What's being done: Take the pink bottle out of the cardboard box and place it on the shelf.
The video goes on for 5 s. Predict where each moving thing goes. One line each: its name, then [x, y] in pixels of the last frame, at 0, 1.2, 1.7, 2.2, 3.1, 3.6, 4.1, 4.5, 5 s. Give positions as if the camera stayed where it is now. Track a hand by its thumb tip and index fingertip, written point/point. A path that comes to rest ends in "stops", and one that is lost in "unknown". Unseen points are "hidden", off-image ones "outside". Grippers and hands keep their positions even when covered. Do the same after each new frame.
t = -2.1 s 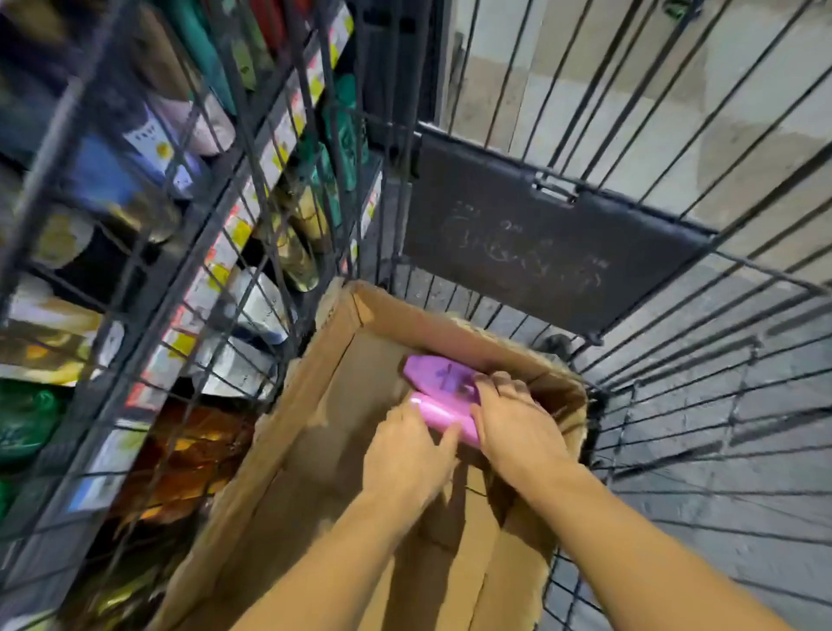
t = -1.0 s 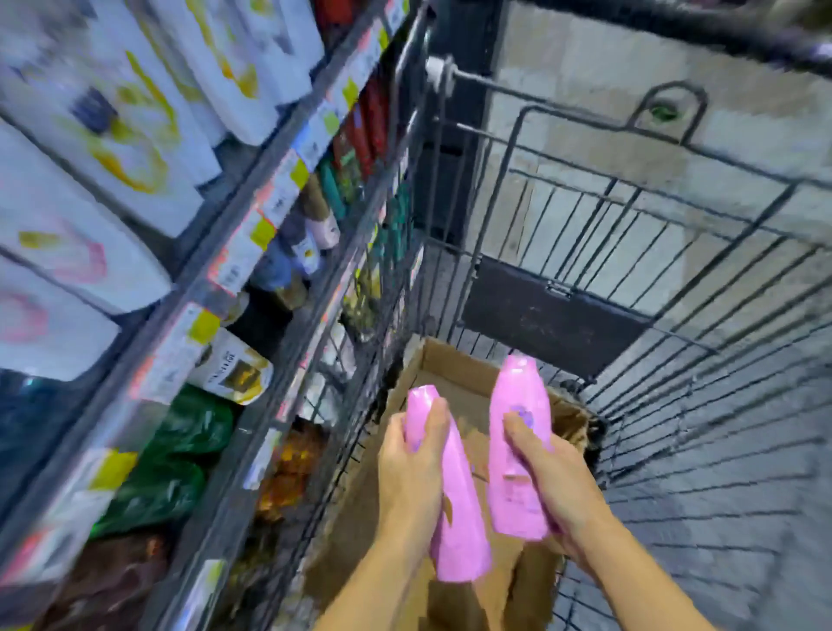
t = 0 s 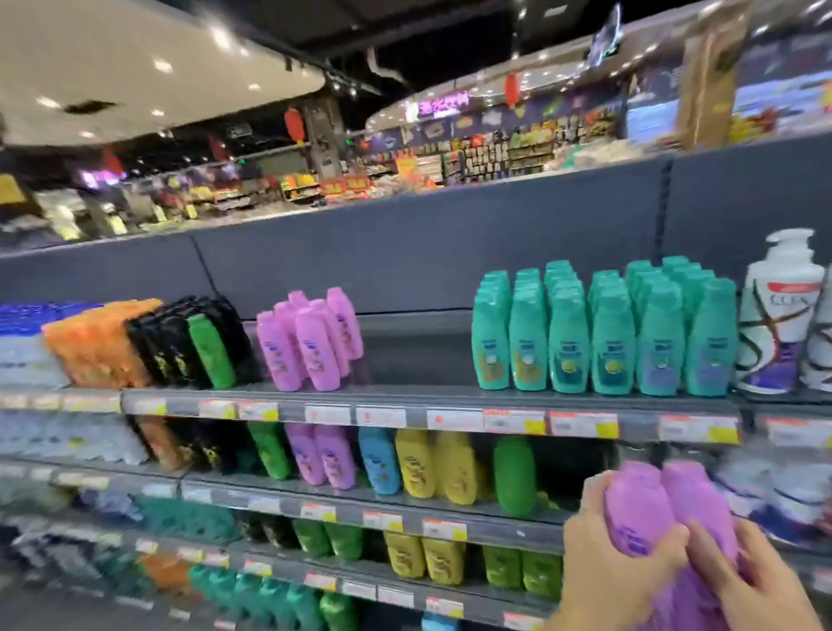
pink shampoo bottle: [642, 540] [267, 376] [336, 339] [350, 342] [353, 347] [346, 346] stops
pink shampoo bottle: [702, 536] [326, 346] [373, 346] [373, 343] [383, 348] stops
left hand: [691, 536]/[638, 485] [266, 359]/[255, 344] [341, 318]/[329, 309] [355, 329]/[333, 304] [361, 343]/[327, 301] [320, 407]/[325, 388] [222, 410]/[228, 402] [227, 331]/[241, 327] [250, 328]/[261, 323]
right hand: [666, 531]/[683, 523] [317, 337]/[338, 329] [366, 339]/[377, 333] [366, 338]/[380, 327] [371, 377]/[421, 346] [364, 392]/[414, 362] [279, 404]/[304, 389] [250, 341]/[262, 332] [274, 328]/[278, 328]

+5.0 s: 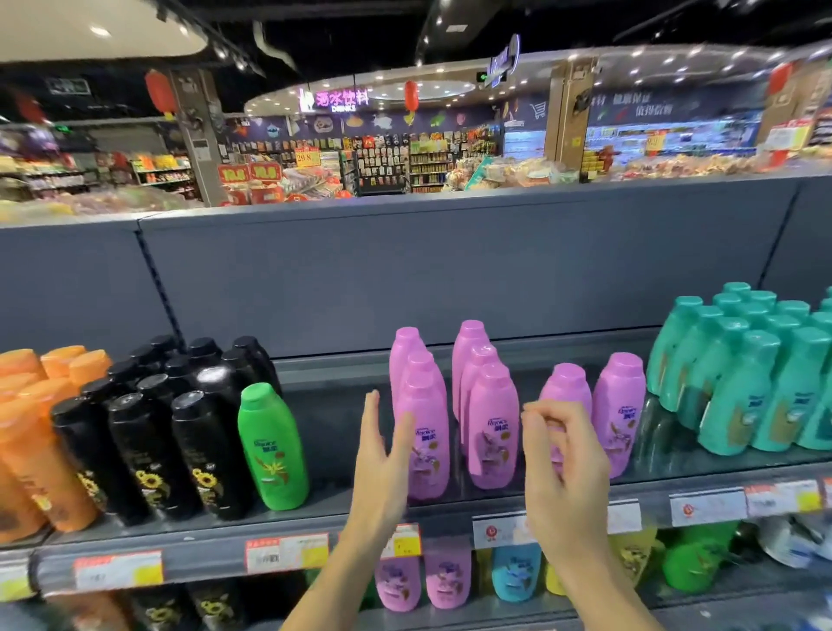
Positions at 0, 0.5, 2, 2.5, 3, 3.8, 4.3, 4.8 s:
left hand: [413, 406]/[377, 385] [441, 432]/[419, 394] [435, 467]/[414, 415] [433, 477]/[414, 429] [380, 421]/[368, 391] [385, 369]/[428, 384] [379, 437]/[382, 416] [365, 434]/[362, 411]
right hand: [530, 416]/[521, 411] [506, 437]/[524, 401] [486, 487]/[504, 431] [486, 492]/[506, 435] [495, 497]/[513, 444] [504, 503]/[519, 449] [625, 473]/[652, 431] [586, 468]/[613, 404]

